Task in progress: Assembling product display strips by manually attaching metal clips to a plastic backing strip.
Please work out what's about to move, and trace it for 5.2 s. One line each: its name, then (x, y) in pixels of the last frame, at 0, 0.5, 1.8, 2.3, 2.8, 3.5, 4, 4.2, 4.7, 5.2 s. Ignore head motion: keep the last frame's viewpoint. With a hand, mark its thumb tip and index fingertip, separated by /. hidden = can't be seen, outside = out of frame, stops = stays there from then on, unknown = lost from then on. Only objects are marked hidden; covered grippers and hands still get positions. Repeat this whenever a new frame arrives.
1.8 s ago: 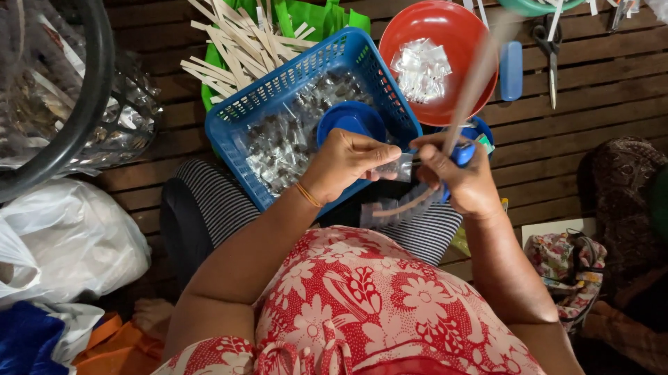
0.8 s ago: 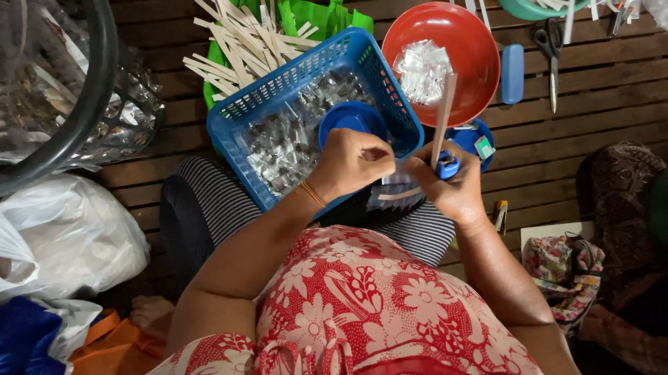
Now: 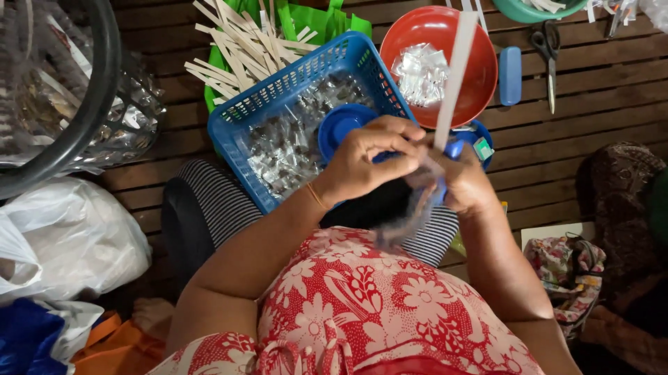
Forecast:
cardboard strip with attached packets: (439, 146) (430, 158) (428, 145) (427, 145) (422, 149) (427, 144) (422, 144) (426, 142) (420, 144) (419, 146)
blue stapler: (448, 167) (445, 162) (436, 157) (432, 160) (438, 157) (447, 154) stops
small clear plastic packet: (423, 167) (400, 178) (389, 149) (387, 149) (399, 168) (403, 161) (400, 158) (402, 155) (399, 156) (397, 159)
left hand: (418, 163)/(418, 154) (406, 160)/(397, 165) (395, 144)/(396, 140) (393, 149)/(392, 145) (399, 185)/(399, 177) (406, 165)/(403, 164) (407, 160)/(402, 159) (408, 152)/(401, 145) (411, 156)/(408, 144) (406, 162)/(403, 155)
right hand: (420, 148)/(413, 147) (402, 159)/(407, 164) (406, 135)/(406, 143) (422, 128)/(421, 140) (422, 134)/(425, 134) (409, 146)/(418, 150) (404, 152)/(412, 149) (410, 149)/(423, 141) (403, 151)/(419, 136) (405, 152)/(420, 143)

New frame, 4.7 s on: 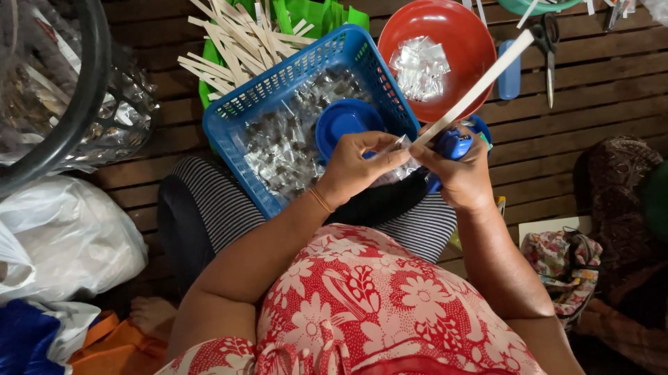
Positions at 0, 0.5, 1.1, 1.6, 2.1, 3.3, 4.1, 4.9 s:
cardboard strip with attached packets: (421, 142) (420, 143) (413, 143) (412, 141) (412, 141) (393, 135) (409, 157) (416, 156)
blue stapler: (450, 149) (449, 153) (439, 159) (438, 154) (437, 156) (387, 215) (445, 151) (438, 149)
small clear plastic packet: (400, 154) (398, 157) (395, 157) (394, 158) (394, 157) (385, 149) (399, 169) (400, 173)
left hand: (411, 154)/(409, 142) (406, 159)/(403, 153) (403, 156)/(400, 153) (403, 158)/(400, 158) (404, 157)/(401, 157) (391, 146)/(390, 146) (401, 172)/(399, 170) (406, 173)/(403, 170)
right hand: (403, 149)/(420, 134) (406, 150)/(421, 141) (404, 149)/(416, 148) (399, 148)/(413, 153) (400, 148)/(412, 152) (385, 212)/(377, 195) (451, 156)/(442, 145) (434, 149)/(430, 142)

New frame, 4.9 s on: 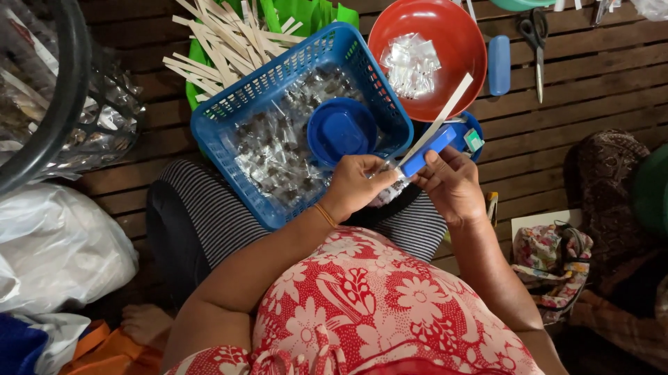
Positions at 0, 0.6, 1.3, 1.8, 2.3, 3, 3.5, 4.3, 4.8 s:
cardboard strip with attached packets: (407, 156) (403, 158) (404, 166) (422, 165) (432, 170) (423, 168) (375, 163) (398, 151) (412, 151)
blue stapler: (429, 150) (426, 150) (440, 170) (446, 174) (452, 180) (435, 180) (387, 158) (408, 159) (424, 156)
small clear plastic packet: hidden hidden hidden hidden hidden (284, 149) (315, 153) (369, 138) (372, 138)
left hand: (398, 174)/(395, 171) (414, 174)/(403, 171) (402, 187)/(395, 185) (348, 154)/(351, 152) (291, 146)/(294, 153) (282, 148)/(283, 148) (319, 146)/(316, 152) (362, 151)/(362, 147) (374, 150)/(373, 144)
right hand: (426, 150)/(421, 143) (417, 158)/(419, 145) (429, 152)/(423, 155) (410, 170)/(422, 158) (419, 176)/(430, 163) (399, 181)/(408, 172) (345, 180)/(356, 160) (374, 152)/(382, 151) (382, 152)/(386, 148)

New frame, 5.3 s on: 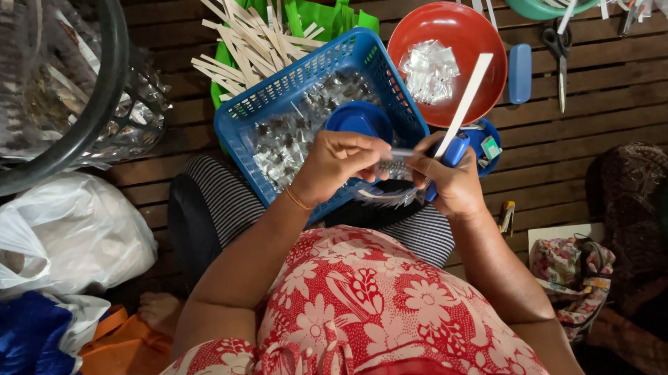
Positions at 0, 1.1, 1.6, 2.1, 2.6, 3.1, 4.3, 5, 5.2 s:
cardboard strip with attached packets: (437, 156) (437, 159) (429, 163) (453, 156) (432, 161) (423, 156) (441, 146) (428, 148) (427, 147)
blue stapler: (449, 159) (448, 163) (444, 165) (461, 165) (442, 164) (438, 155) (451, 154) (438, 156) (437, 155)
small clear plastic packet: (397, 162) (395, 167) (397, 177) (416, 171) (417, 178) (391, 179) (399, 152) (388, 144) (387, 145)
left hand: (383, 153)/(390, 140) (397, 157)/(395, 151) (404, 159)/(403, 152) (371, 158)/(375, 151) (414, 171)/(418, 165) (396, 156)/(391, 158) (383, 141)/(383, 127) (393, 144)/(392, 143) (395, 143)/(393, 141)
right hand: (409, 158)/(415, 150) (411, 158)/(410, 152) (401, 160)/(401, 163) (427, 156)/(428, 154) (413, 159)/(409, 155) (398, 160)/(400, 157) (417, 142)/(416, 148) (403, 139)/(402, 146) (405, 140)/(403, 144)

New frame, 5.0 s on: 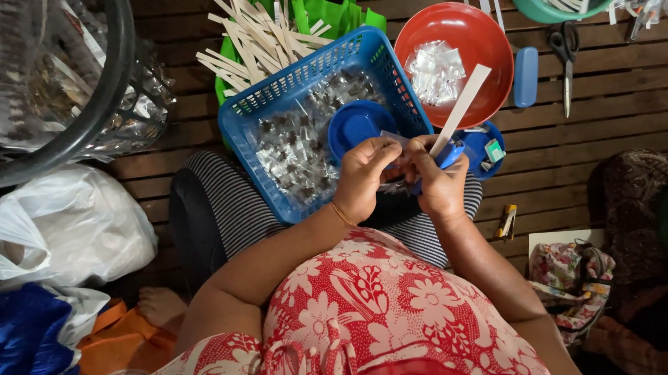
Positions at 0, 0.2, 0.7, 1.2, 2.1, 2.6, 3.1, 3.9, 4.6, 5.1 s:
cardboard strip with attached packets: (435, 151) (434, 150) (438, 151) (421, 151) (426, 146) (433, 143) (431, 149) (429, 153) (414, 151) (412, 155)
blue stapler: (446, 159) (445, 159) (453, 152) (456, 151) (461, 153) (467, 150) (465, 154) (469, 155) (451, 141) (445, 143)
small clear plastic packet: (395, 146) (394, 147) (404, 168) (399, 169) (404, 156) (413, 154) (410, 159) (410, 161) (404, 160) (403, 164)
left hand: (400, 146)/(399, 144) (402, 145)/(400, 143) (410, 192)/(412, 181) (402, 177)/(401, 169) (411, 160)/(408, 156) (409, 147)/(409, 132) (416, 163)/(411, 161) (417, 166)/(413, 162) (407, 159)/(405, 159) (408, 160)/(403, 162)
right hand: (411, 141)/(409, 148) (412, 142)/(410, 146) (441, 133)/(439, 133) (422, 144)/(428, 147) (402, 151)/(423, 151) (411, 143)/(432, 143) (415, 153)/(435, 150) (417, 160)/(432, 139) (451, 125)/(438, 117) (447, 130)/(438, 129)

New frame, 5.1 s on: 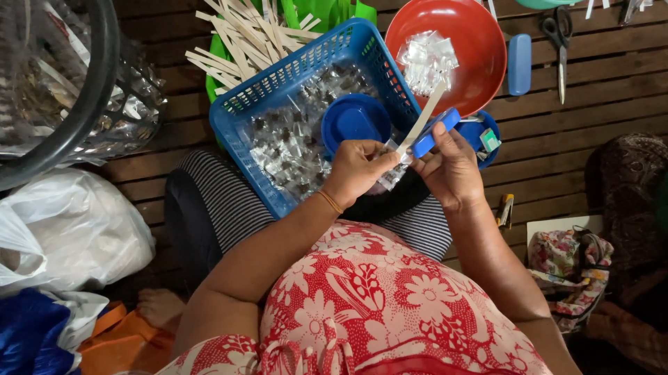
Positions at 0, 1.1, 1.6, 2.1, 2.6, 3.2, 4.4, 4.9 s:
cardboard strip with attached packets: (404, 147) (405, 146) (406, 153) (395, 158) (422, 154) (430, 164) (422, 163) (423, 162)
blue stapler: (435, 133) (428, 135) (428, 141) (434, 152) (445, 164) (450, 174) (437, 164) (439, 157)
small clear plastic packet: (396, 156) (393, 162) (393, 174) (390, 173) (405, 170) (413, 177) hidden hidden
small clear plastic packet: hidden hidden hidden hidden hidden hidden (343, 129) (394, 141)
left hand: (400, 152)/(395, 154) (404, 162)/(400, 157) (409, 171)/(402, 171) (404, 180)/(403, 169) (391, 182)/(394, 164) (301, 145)/(297, 122) (344, 120)/(348, 121) (397, 134)/(398, 129)
right hand: (437, 121)/(429, 120) (416, 129)/(422, 122) (414, 149)/(424, 134) (433, 142)/(431, 132) (419, 151)/(422, 155) (430, 159)/(434, 150) (412, 149)/(412, 149) (403, 153)/(410, 156)

